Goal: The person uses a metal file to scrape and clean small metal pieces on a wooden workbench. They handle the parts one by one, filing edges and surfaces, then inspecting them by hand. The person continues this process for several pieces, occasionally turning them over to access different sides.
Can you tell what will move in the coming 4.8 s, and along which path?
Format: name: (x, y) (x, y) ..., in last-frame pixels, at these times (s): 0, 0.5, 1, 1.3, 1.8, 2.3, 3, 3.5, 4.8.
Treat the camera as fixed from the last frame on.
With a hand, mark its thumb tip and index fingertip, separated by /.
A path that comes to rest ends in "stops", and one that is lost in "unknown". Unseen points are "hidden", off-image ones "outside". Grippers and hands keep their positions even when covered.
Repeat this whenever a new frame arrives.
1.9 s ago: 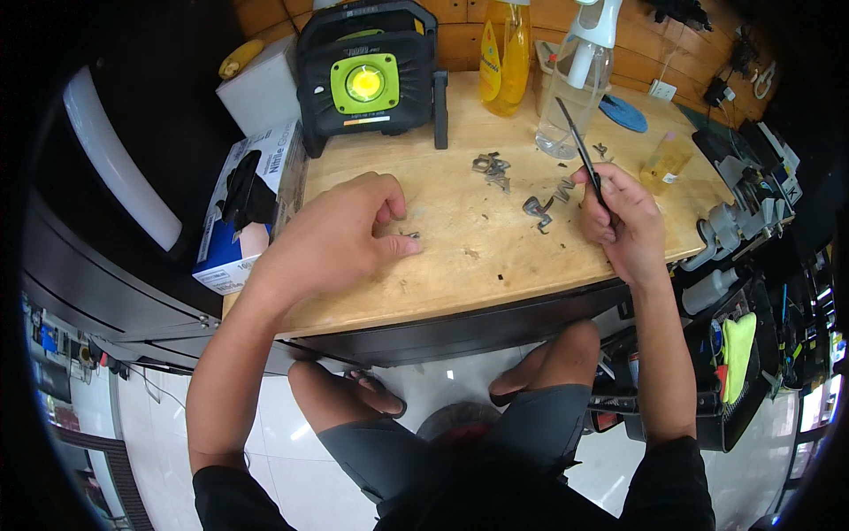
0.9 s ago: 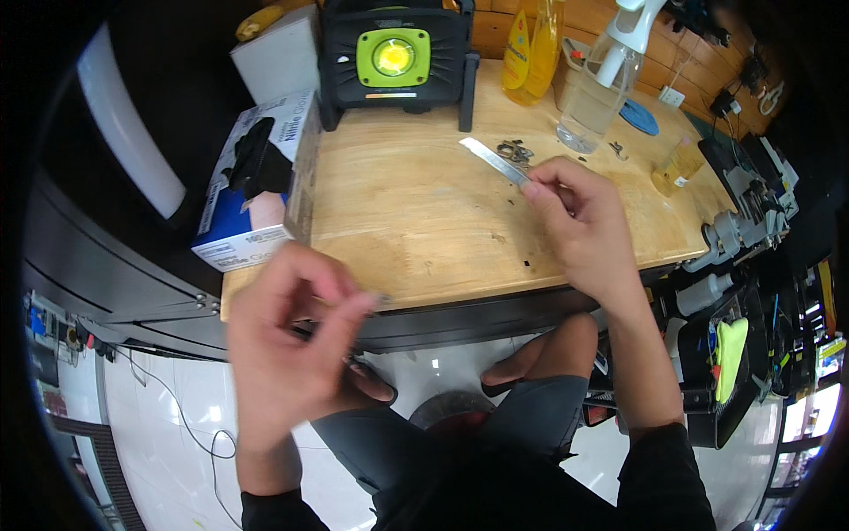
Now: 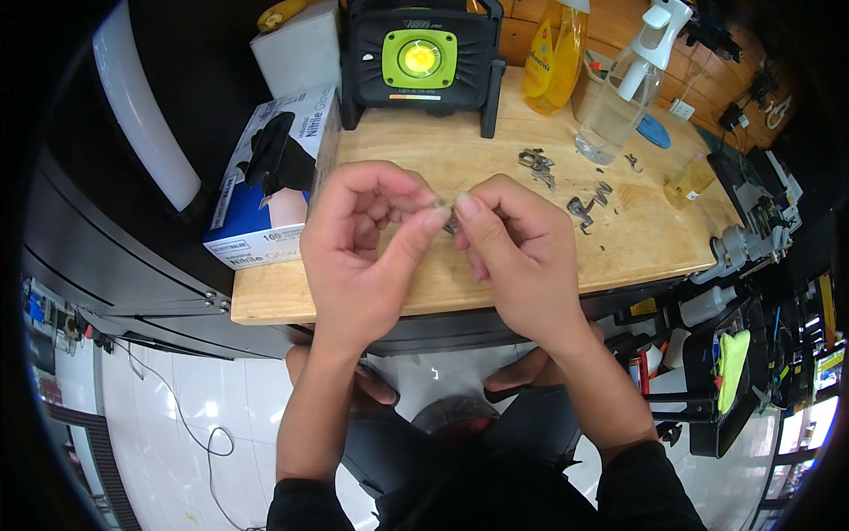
small silver metal piece: (444, 210) (457, 208) (457, 217) (466, 217) (473, 219) (468, 224) (466, 218) (463, 208) (479, 227)
left hand: (439, 210)/(416, 175) (449, 227)/(442, 219) (449, 228)/(437, 231) (452, 229)/(440, 229) (457, 237)/(452, 232) (453, 240)/(441, 238) (454, 234)/(443, 233) (449, 219)/(443, 227) (465, 235)/(465, 231)
right hand: (457, 204)/(462, 230) (464, 209)/(474, 220) (486, 214)/(489, 220) (475, 226)/(473, 217) (471, 226)/(483, 227) (473, 235)/(486, 236) (473, 233)/(485, 232) (481, 226)/(497, 226) (485, 235)/(471, 205)

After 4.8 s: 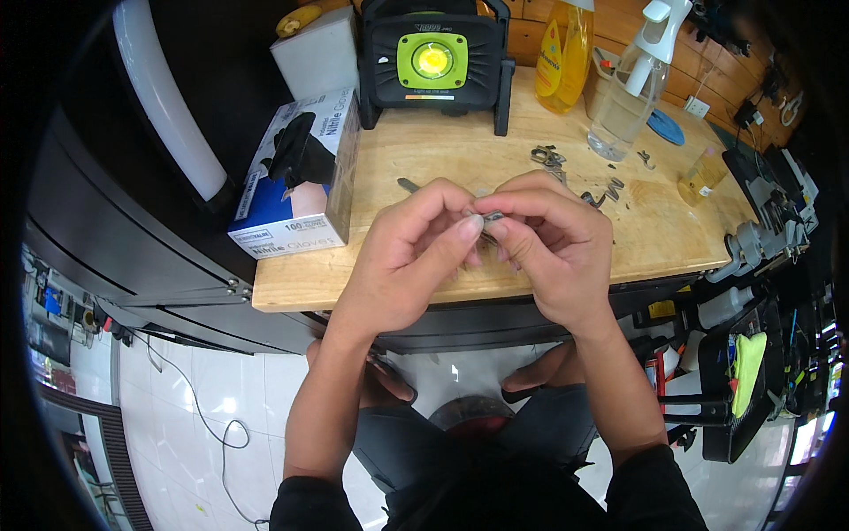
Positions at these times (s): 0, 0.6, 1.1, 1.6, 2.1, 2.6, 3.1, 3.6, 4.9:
small silver metal piece: (488, 218) (482, 221) (479, 226) (476, 217) (488, 225) (496, 237) (496, 238) (492, 233) (476, 219)
left hand: (475, 225)/(477, 223) (472, 237)/(474, 233) (469, 239)/(471, 237) (465, 234)/(456, 233) (481, 247)/(480, 239) (484, 257)/(479, 249) (480, 256)/(475, 251) (475, 252)/(473, 246) (466, 234)/(461, 236)
right hand: (495, 226)/(481, 197) (497, 222)/(475, 203) (494, 226)/(477, 208) (500, 216)/(486, 198) (501, 233)/(493, 216) (499, 245)/(513, 248) (499, 247)/(514, 255) (507, 228)/(523, 237) (533, 265)/(525, 265)

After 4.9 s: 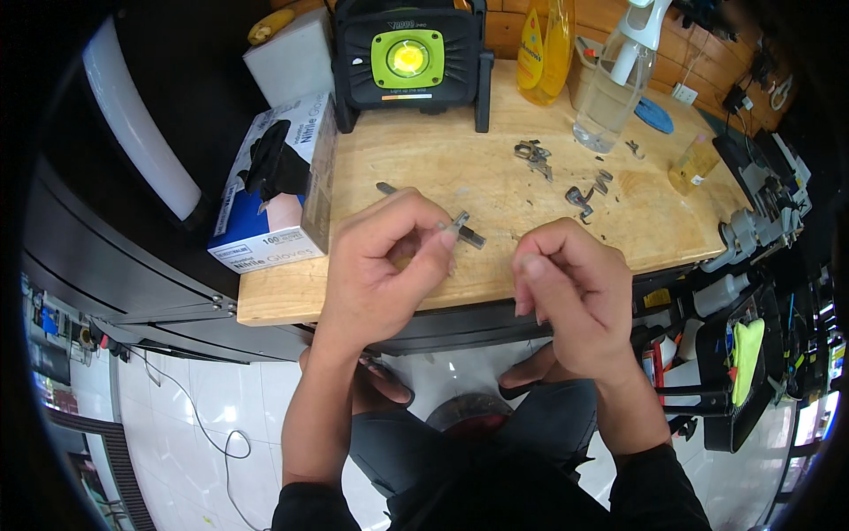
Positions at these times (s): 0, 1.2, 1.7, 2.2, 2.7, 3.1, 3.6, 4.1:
small silver metal piece: (458, 222) (467, 233) (466, 227) (459, 221) (463, 225) (464, 228) (473, 241) (475, 235)
left hand: (449, 238)/(443, 240) (460, 253)/(451, 246) (455, 249)/(447, 245) (447, 241)/(439, 241) (450, 246)/(442, 246) (455, 251)/(443, 247) (461, 265)/(444, 254) (464, 254)/(454, 251)
right hand: (520, 268)/(511, 269) (478, 240)/(495, 243) (502, 230)/(510, 226) (508, 260)/(498, 250) (495, 246)/(495, 235) (479, 247)/(485, 237) (492, 256)/(504, 247) (505, 244)/(504, 231)

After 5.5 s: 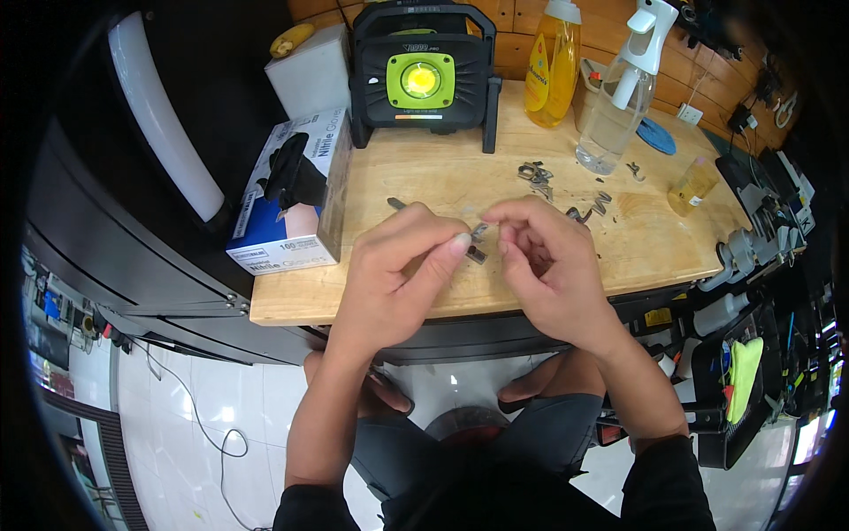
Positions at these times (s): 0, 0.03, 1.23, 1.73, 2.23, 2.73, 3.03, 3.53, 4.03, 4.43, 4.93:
small silver metal piece: (478, 232) (476, 231) (483, 249) (486, 246) (486, 251) (483, 259) (478, 248) (483, 234) (487, 235) (481, 236) (488, 234)
left hand: (461, 247)/(460, 239) (460, 245)/(459, 238) (472, 233)/(466, 232) (449, 217)/(439, 221) (471, 247)/(458, 249) (465, 258)/(447, 261) (450, 235)/(433, 254) (467, 242)/(468, 230) (477, 237)/(469, 236) (470, 241)/(464, 238) (474, 243)/(477, 228)
right hand: (504, 245)/(499, 239) (500, 245)/(495, 236) (488, 247)/(490, 252) (497, 245)/(496, 255) (493, 247)/(491, 256) (489, 255)/(486, 264) (490, 246)/(484, 254) (489, 247)/(488, 247) (487, 251)/(498, 247) (486, 250)/(496, 244) (490, 248)/(498, 239)

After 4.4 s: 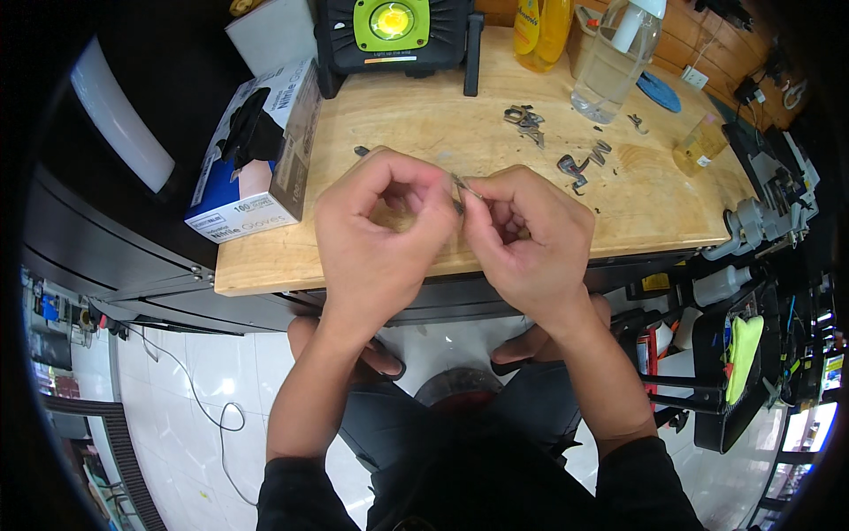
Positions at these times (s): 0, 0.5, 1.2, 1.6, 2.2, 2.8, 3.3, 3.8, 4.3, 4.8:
small silver metal piece: (459, 183) (467, 180) (484, 184) (479, 195) (475, 200) (479, 201) (480, 199) (480, 199) (477, 200) (472, 194)
left hand: (445, 189)/(438, 185) (451, 191)/(454, 174) (450, 193)/(449, 178) (455, 208)/(473, 177) (451, 206)/(463, 189) (456, 206)/(466, 194) (454, 202)/(464, 193) (453, 204)/(465, 194) (451, 199)/(464, 191) (451, 207)/(456, 189)
right hand: (465, 199)/(477, 192) (471, 197)/(479, 187) (479, 202)/(491, 200) (476, 207)/(487, 206) (478, 210)/(488, 213) unknown

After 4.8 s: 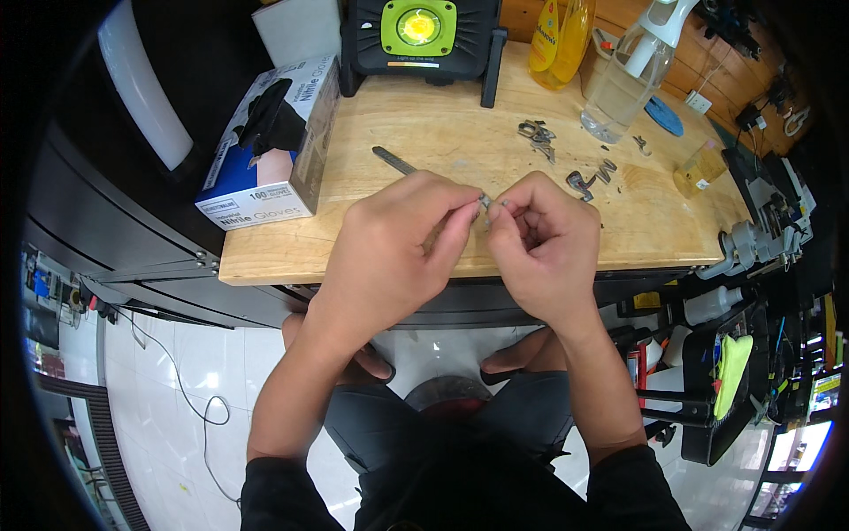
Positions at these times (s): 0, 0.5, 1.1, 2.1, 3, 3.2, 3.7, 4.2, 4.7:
left hand: (464, 213)/(471, 196) (457, 230)/(457, 219) (455, 210)/(459, 199) (429, 205)/(427, 202) (468, 205)/(470, 194) (462, 201)/(467, 188) (456, 221)/(456, 210) (449, 215)/(454, 204) (449, 214)/(455, 203)

